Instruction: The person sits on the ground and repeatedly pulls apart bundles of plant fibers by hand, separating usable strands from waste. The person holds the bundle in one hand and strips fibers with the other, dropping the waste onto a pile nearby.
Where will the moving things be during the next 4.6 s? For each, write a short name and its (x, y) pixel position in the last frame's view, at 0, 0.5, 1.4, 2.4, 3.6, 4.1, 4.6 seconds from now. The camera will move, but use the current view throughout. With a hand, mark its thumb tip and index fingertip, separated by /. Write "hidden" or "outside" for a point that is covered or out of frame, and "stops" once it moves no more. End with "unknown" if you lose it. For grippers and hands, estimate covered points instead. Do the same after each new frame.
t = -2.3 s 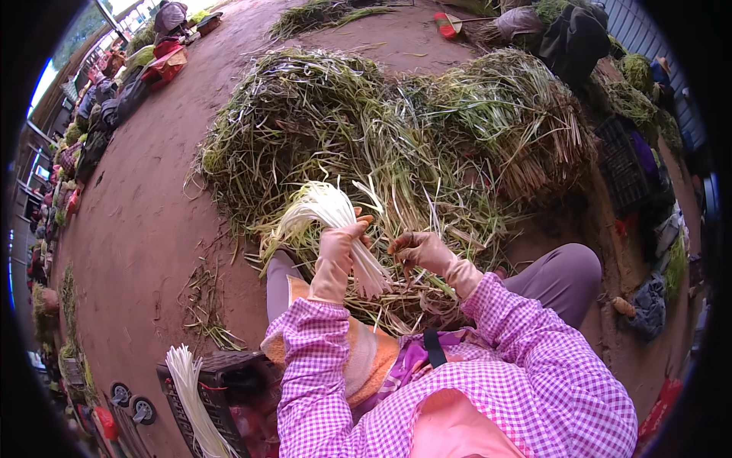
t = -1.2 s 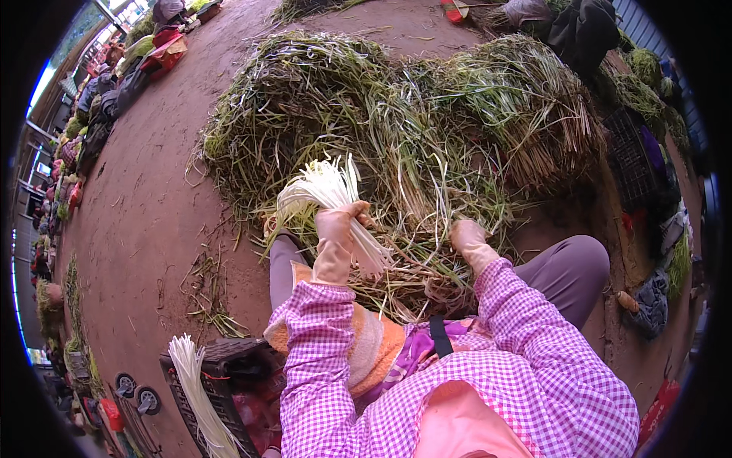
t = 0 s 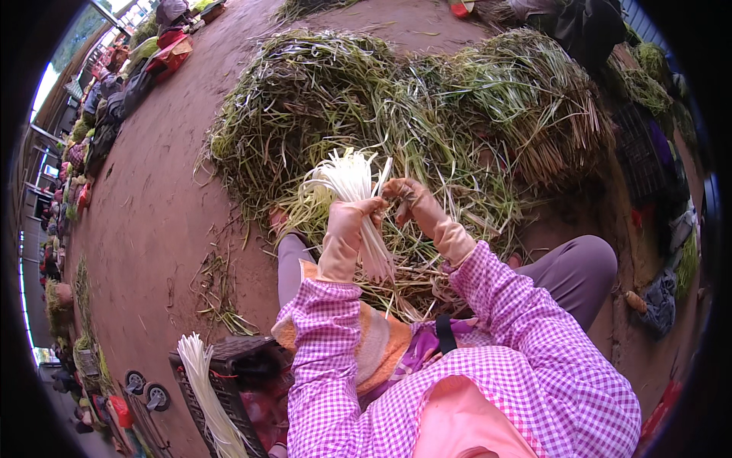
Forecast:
bundle of peeled white stalks: (356, 195) (299, 202) (307, 200) (311, 198) (352, 208) (334, 205) (305, 204)
single leafy stalk: (381, 187) (338, 213) (357, 218) hidden hidden hidden hidden
single leafy stalk: hidden hidden hidden (400, 176) (375, 215) (369, 231) (341, 228)
left hand: (375, 199)/(381, 203) (308, 192)/(319, 191) (315, 191)/(325, 190) (328, 194)/(327, 178) (375, 219)/(378, 221) (356, 208)/(360, 209) (314, 197)/(324, 199)
right hand: (388, 186)/(382, 194) (494, 256)/(495, 253) (415, 234)/(413, 210) (404, 198)/(399, 195) (384, 216)/(377, 231) (388, 255)/(391, 248) (459, 269)/(457, 263)

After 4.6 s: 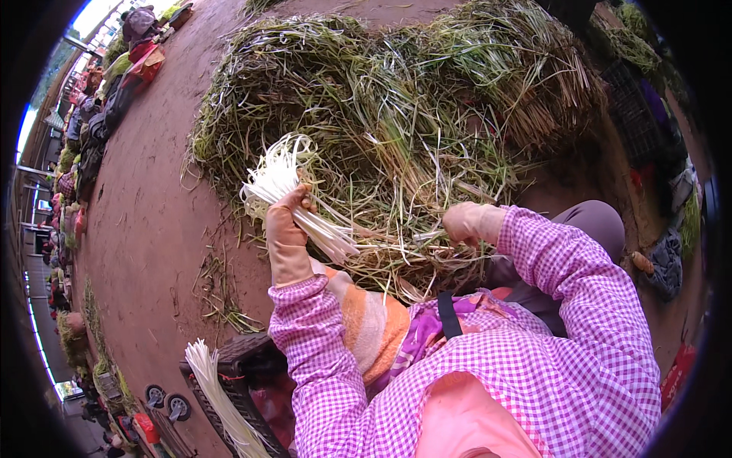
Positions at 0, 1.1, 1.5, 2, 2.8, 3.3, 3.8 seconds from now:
bundle of peeled white stalks: (286, 195) (292, 196) (300, 194) (316, 193) (306, 194) (306, 194) (325, 205)
single leafy stalk: (326, 214) (340, 206) (335, 197) (343, 205) (349, 204) (413, 148) (349, 224)
left hand: (295, 186)/(305, 186) (308, 187)/(314, 184) (317, 187)/(319, 181) (332, 195)/(342, 198) (324, 191)/(331, 193) (326, 192)/(332, 186) (345, 210)/(349, 205)
right hand: (457, 242)/(454, 236) (447, 256)/(451, 251) (365, 213)/(364, 188) (349, 207)/(351, 215) (491, 144)/(478, 148) (400, 179)/(391, 184) (372, 245)/(369, 239)

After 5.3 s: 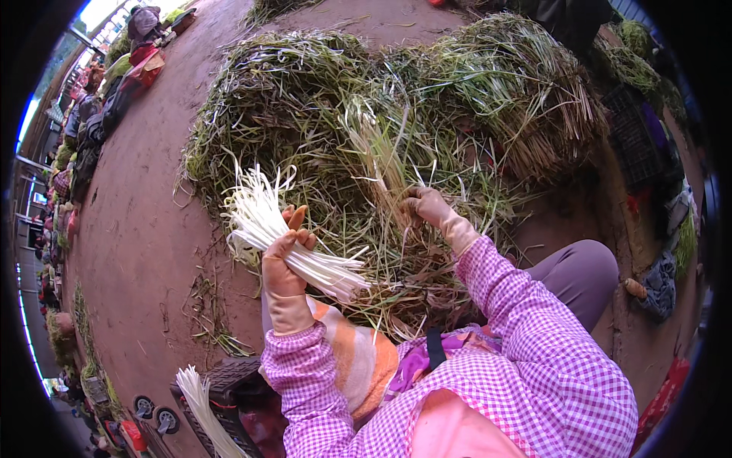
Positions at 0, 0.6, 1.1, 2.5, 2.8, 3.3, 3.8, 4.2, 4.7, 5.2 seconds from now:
bundle of peeled white stalks: (272, 232) (298, 235) (298, 232) (251, 250) (289, 235) (308, 227) (275, 236) (310, 229) (321, 228) (333, 234)
single leafy stalk: (395, 172) (411, 182) (371, 216) (346, 206) (339, 199) (332, 212) (316, 243) (334, 218) (480, 157) (385, 201)
left hand: (291, 233)/(287, 213) (316, 223)/(321, 214) (321, 228)/(324, 227) (266, 236)/(275, 233) (316, 226)/(318, 223) (336, 227)/(340, 229) (295, 226)/(302, 225) (324, 230)/(335, 229) (341, 251)/(329, 248) (351, 247)/(353, 240)
right hand: (406, 201)/(405, 191) (425, 193)/(421, 192) (389, 253)/(387, 248) (372, 229)/(371, 226) (360, 229)/(363, 225) (343, 218)/(336, 232) (438, 278)/(439, 273) (345, 245)/(345, 243) (501, 126)/(492, 124) (370, 216)/(363, 220)

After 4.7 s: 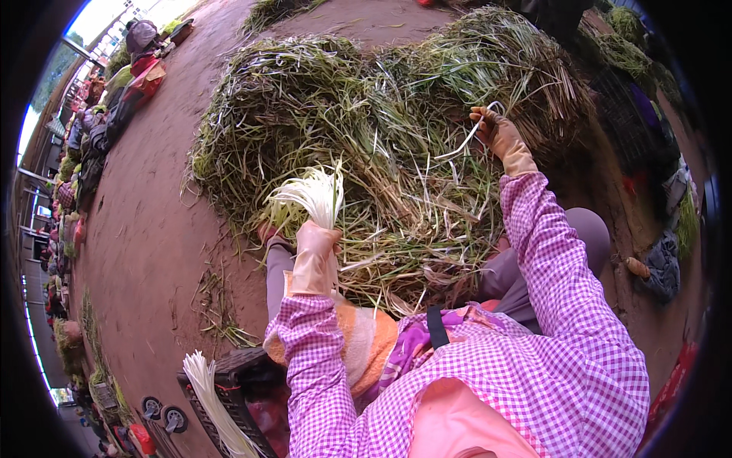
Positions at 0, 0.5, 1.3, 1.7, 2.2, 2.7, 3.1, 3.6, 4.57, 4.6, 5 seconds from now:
bundle of peeled white stalks: (321, 212) (332, 216) (265, 233) (278, 223) (303, 216) (319, 209) (300, 213) (284, 224) (263, 231) (262, 232) (286, 220)
single leafy stalk: (467, 140) (380, 184) hidden hidden hidden hidden hidden hidden hidden hidden hidden
single leafy stalk: hidden hidden (380, 176) (391, 174) (362, 213) (342, 209) (329, 216) (324, 237) hidden hidden hidden
single leafy stalk: hidden hidden hidden hidden hidden hidden hidden hidden (378, 166) (377, 163) (374, 185)
left hand: (340, 232)/(329, 230) (349, 227)/(351, 221) (266, 216)/(267, 207) (289, 212)/(288, 201) (319, 207)/(326, 206) (338, 211)/(342, 213) (321, 208)/(327, 206) (303, 223)/(307, 223) (268, 216)/(269, 206) (269, 216)/(270, 205) (297, 211)/(308, 207)
right hand: (484, 109)/(476, 109) (366, 199)/(360, 203) (396, 200)/(396, 199) (404, 194)/(400, 194) (384, 236)/(378, 240) (355, 207)/(352, 209) (392, 223)/(390, 225) (413, 286)/(411, 280) (390, 188)/(393, 189) (389, 184)/(391, 185) (384, 205)/(371, 201)

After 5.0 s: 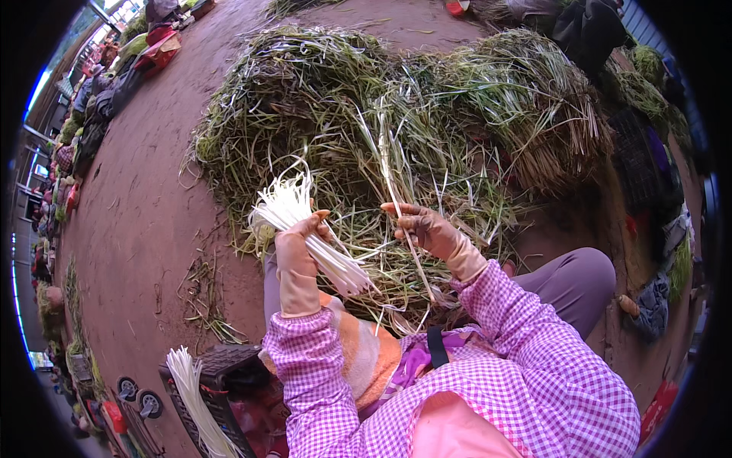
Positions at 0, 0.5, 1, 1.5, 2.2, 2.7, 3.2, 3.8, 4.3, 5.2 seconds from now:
bundle of peeled white stalks: (296, 222) (303, 221) (321, 215) (315, 215) (319, 215) (330, 207) (276, 217) (285, 216) (250, 228) (293, 222)
single leafy stalk: (393, 197) (368, 228) (346, 224) (348, 233) (349, 233) (356, 222) (332, 230) (386, 170) (333, 237) hidden
left hand: (310, 215)/(321, 211) (324, 216)/(326, 217) (341, 218)/(346, 218) (341, 220)/(344, 218) (344, 227)/(352, 228) (354, 220)/(353, 223) (293, 212)/(300, 214) (302, 212)/(310, 204) (268, 214)/(274, 206) (313, 211)/(314, 204)
right hand: (402, 220)/(387, 213) (378, 261)/(364, 236) (377, 248)/(367, 237) (373, 242)/(374, 243) (356, 229)/(343, 237) (363, 231)/(358, 232) (492, 276)/(489, 271) (401, 242)/(392, 243) (404, 312)/(394, 308) (378, 217)/(369, 211)

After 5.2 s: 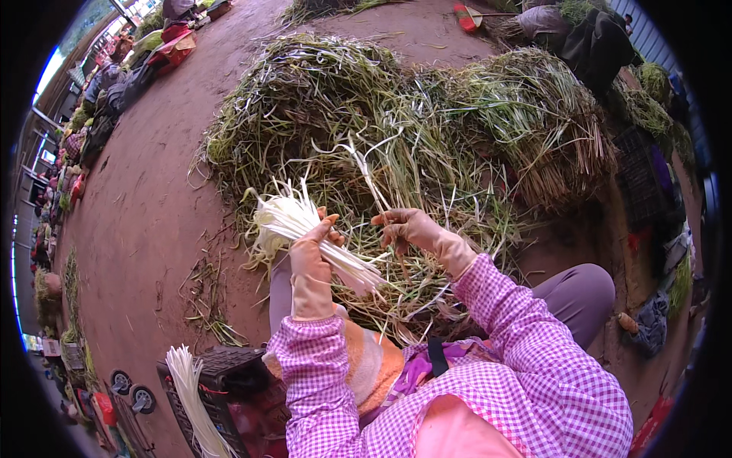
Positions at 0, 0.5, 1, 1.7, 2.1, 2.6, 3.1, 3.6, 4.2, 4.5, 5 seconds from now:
bundle of peeled white stalks: (304, 229) (349, 223) (346, 220) (352, 228) (343, 222) (357, 220) (360, 218) (354, 220) (346, 223) (303, 222) (302, 224)
single leafy stalk: (376, 197) (383, 236) (375, 231) (378, 238) (367, 221) (386, 224) (436, 193) (391, 217) (376, 240) (359, 250) (355, 240)
left hand: (324, 219)/(325, 212) (375, 228)/(378, 231) (372, 226)/(376, 229) (378, 235)/(382, 235) (371, 229)/(377, 230) (385, 236)/(383, 239) (379, 247)/(378, 249) (392, 239)/(389, 246) (363, 228)/(370, 226) (316, 217)/(329, 219) (312, 215)/(325, 213)
right hand: (387, 229)/(378, 223) (407, 291)/(395, 273) (390, 223)/(386, 228) (391, 243)/(388, 248) (459, 295)/(465, 287) (389, 226)/(382, 236) (469, 202)/(458, 205) (409, 202)/(399, 212) (375, 251)/(371, 260) (421, 300)/(420, 305) (396, 257)/(394, 242)

